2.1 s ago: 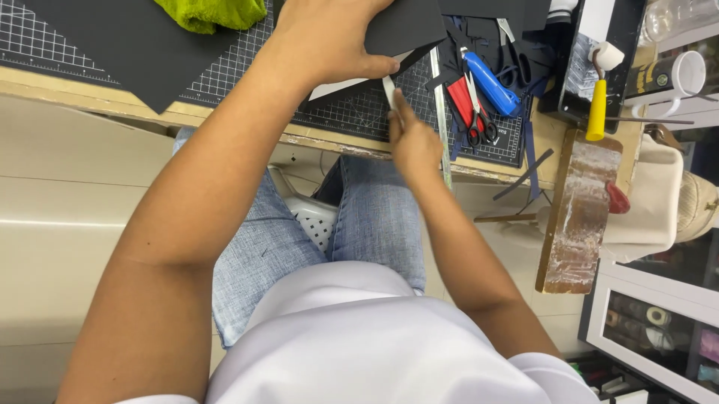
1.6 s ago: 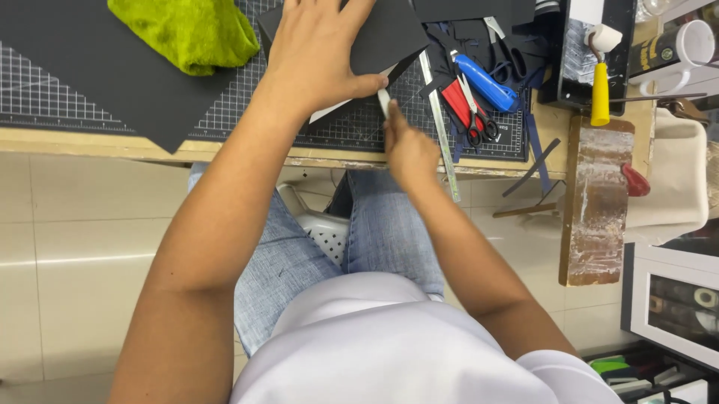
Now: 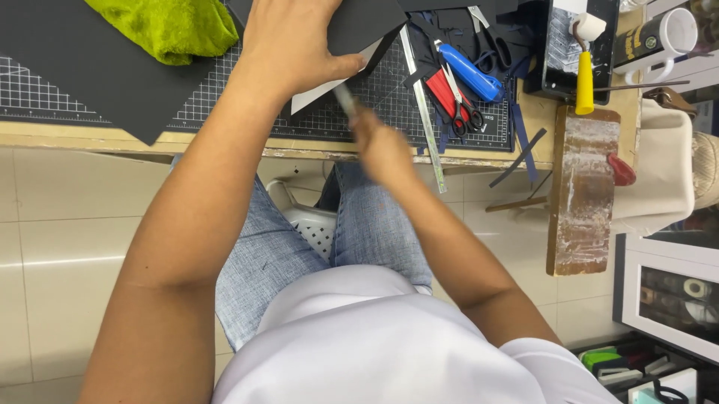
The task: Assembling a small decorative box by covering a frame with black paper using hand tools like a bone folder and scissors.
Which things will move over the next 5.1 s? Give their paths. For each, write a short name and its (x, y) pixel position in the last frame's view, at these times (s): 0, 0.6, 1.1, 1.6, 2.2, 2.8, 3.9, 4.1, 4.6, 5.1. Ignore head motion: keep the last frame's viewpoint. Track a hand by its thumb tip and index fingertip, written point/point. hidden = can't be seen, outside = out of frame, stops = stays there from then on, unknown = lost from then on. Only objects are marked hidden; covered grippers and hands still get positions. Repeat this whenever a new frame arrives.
black paper-covered box with cream interior: (337, 45) (319, 48) (306, 50) (304, 62) (302, 66) (300, 66) (309, 95) (313, 89) stops
white bone folder: (347, 103) (325, 118) (383, 128) (384, 88) (380, 11) outside (392, 70) (404, 48) (390, 57) (395, 60)
right hand: (358, 122)/(355, 107) (331, 142)/(336, 110) (397, 144)/(393, 118) (400, 97)/(389, 80) (387, 29)/(385, 6) (390, 17)/outside (397, 94)/(391, 80) (412, 72)/(410, 48) (399, 79)/(393, 58) (401, 89)/(400, 68)

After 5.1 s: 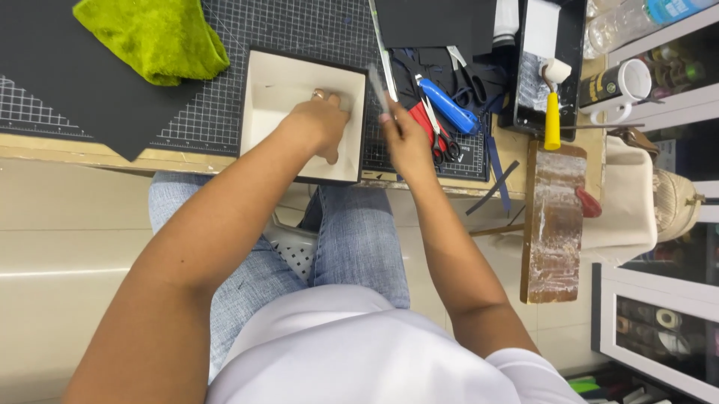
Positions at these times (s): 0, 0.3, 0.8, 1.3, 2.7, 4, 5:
black paper-covered box with cream interior: (303, 114) (304, 118) (304, 121) (305, 117) (309, 113) outside outside
white bone folder: (380, 92) (384, 90) (373, 84) (377, 75) (375, 117) hidden hidden
left hand: (329, 158)/(343, 121) (330, 163)/(345, 121) (330, 165)/(345, 123) (335, 166)/(344, 124) (324, 148)/(337, 127) (179, 193)/(164, 170) (195, 191)/(184, 178)
right hand: (384, 119)/(385, 100) (380, 118)/(385, 91) (375, 122)/(379, 88) (404, 104)/(387, 75) (390, 135)/(383, 104) (481, 60)/(491, 44) outside

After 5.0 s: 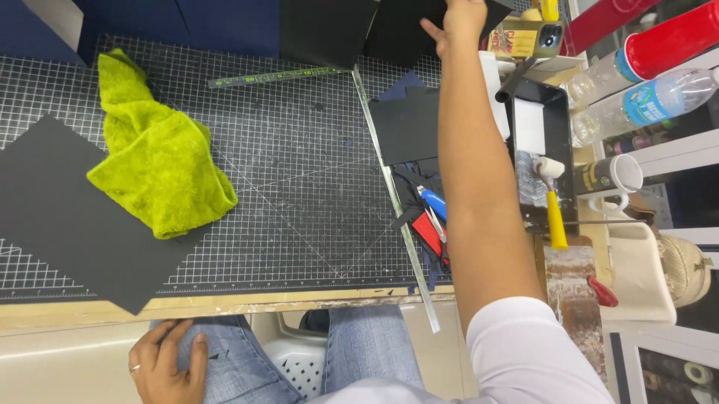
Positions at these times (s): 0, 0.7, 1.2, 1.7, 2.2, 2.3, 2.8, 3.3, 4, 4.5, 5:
black paper-covered box with cream interior: (477, 20) (472, 28) (453, 128) (453, 128) (453, 128) (453, 128) hidden hidden hidden hidden hidden
black box with beige base and loose paper flaps: (399, 28) (399, 28) (412, 36) (437, 52) (338, 382) (343, 364) outside (340, 288) (356, 306) (342, 315) (383, 282)
left hand: (198, 333)/(186, 321) (198, 336)/(186, 326) (202, 332)/(190, 322) (193, 343)/(185, 331) (218, 292)/(312, 299) (218, 308)/(282, 330) outside/(265, 390) (245, 293)/(260, 262) outside/(297, 316) outside/(313, 313) (179, 309)/(281, 247)
right hand: outside (508, 0)/(506, 5) unknown

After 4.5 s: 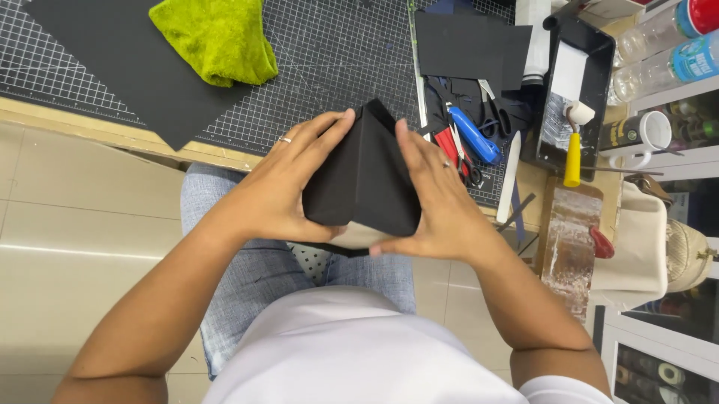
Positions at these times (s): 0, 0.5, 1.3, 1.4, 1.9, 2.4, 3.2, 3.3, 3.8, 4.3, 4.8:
black box with beige base and loose paper flaps: (359, 180) (399, 171) (369, 104) (369, 100) (371, 99) (371, 101) (366, 104) (365, 104) (349, 94) (335, 111) (354, 141)
left hand: (341, 229)/(350, 113) (234, 89)/(321, 86) (350, 111)/(304, 85) (350, 111)/(296, 53) (382, 118)/(357, 58) (370, 126)/(353, 68) (359, 214)/(359, 198) (354, 197)/(343, 175) (297, 73)/(288, 78) (370, 51)/(365, 50) (396, 89)/(406, 66)
right hand: (371, 249)/(402, 126) (443, 204)/(444, 142) (392, 102)/(427, 87) (399, 103)/(451, 74) (381, 114)/(409, 70) (390, 106)/(401, 66) (365, 66)/(365, 27) (364, 60)/(365, 24) (411, 110)/(423, 108) (366, 203)/(363, 198) (460, 167)/(471, 171)

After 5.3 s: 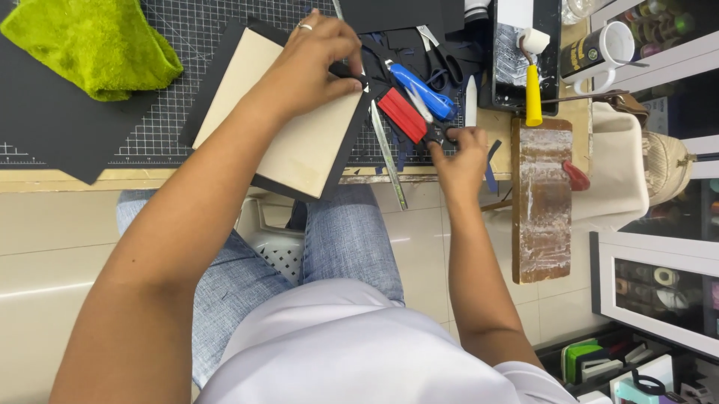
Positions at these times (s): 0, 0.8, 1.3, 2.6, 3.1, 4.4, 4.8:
small black-handled scissors: (430, 121) (398, 102) (398, 100) (397, 98) (391, 116) (365, 114) (363, 112)
left hand: (361, 88)/(356, 74) (364, 109)/(356, 80) (363, 110)/(357, 82) (362, 112)/(357, 79) (359, 88)/(368, 58) (351, 85)/(363, 33) (351, 85)/(362, 42)
right hand: (433, 144)/(448, 135) (413, 128)/(424, 118) (415, 129)/(429, 109) (408, 122)/(430, 114) (380, 140)/(393, 141) (354, 142)/(375, 142) (355, 139)/(375, 139)

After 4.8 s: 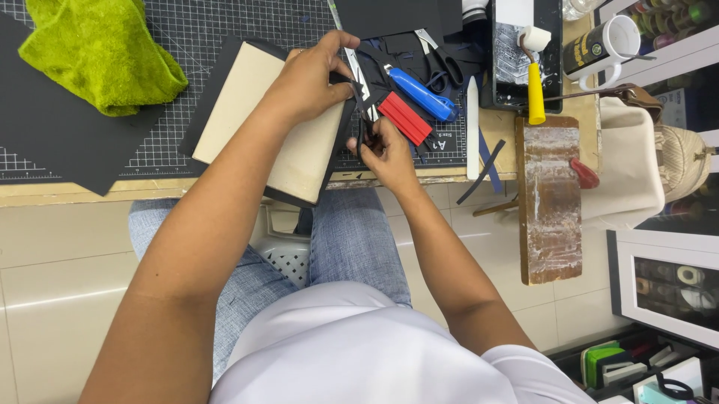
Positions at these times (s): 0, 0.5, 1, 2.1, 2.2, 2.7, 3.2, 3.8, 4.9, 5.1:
black box with beige base and loose paper flaps: (273, 121) (272, 122) (270, 121) (245, 101) (245, 101) (247, 103) (232, 118) (233, 116) stops
small black-handled scissors: (362, 116) (361, 116) (386, 124) (337, 120) (337, 118) (338, 118) (371, 124) (336, 139) (335, 124) (342, 123)
left hand: (348, 90)/(357, 47) (350, 90)/(357, 48) (363, 109)/(328, 96) (269, 104)/(268, 95) (269, 103)/(268, 96) (271, 112)/(271, 101) (279, 189)/(265, 130) (307, 141)/(304, 106) (305, 139)/(303, 103) (304, 154)/(300, 128)
right hand: (354, 143)/(375, 141) (358, 143)/(373, 146) (372, 140)/(390, 154) (330, 150)/(366, 137) (336, 146)/(366, 133) (346, 141)/(360, 141) (356, 146)/(374, 161) (325, 165)/(348, 168) (331, 152)/(347, 160) (329, 144)/(340, 154)

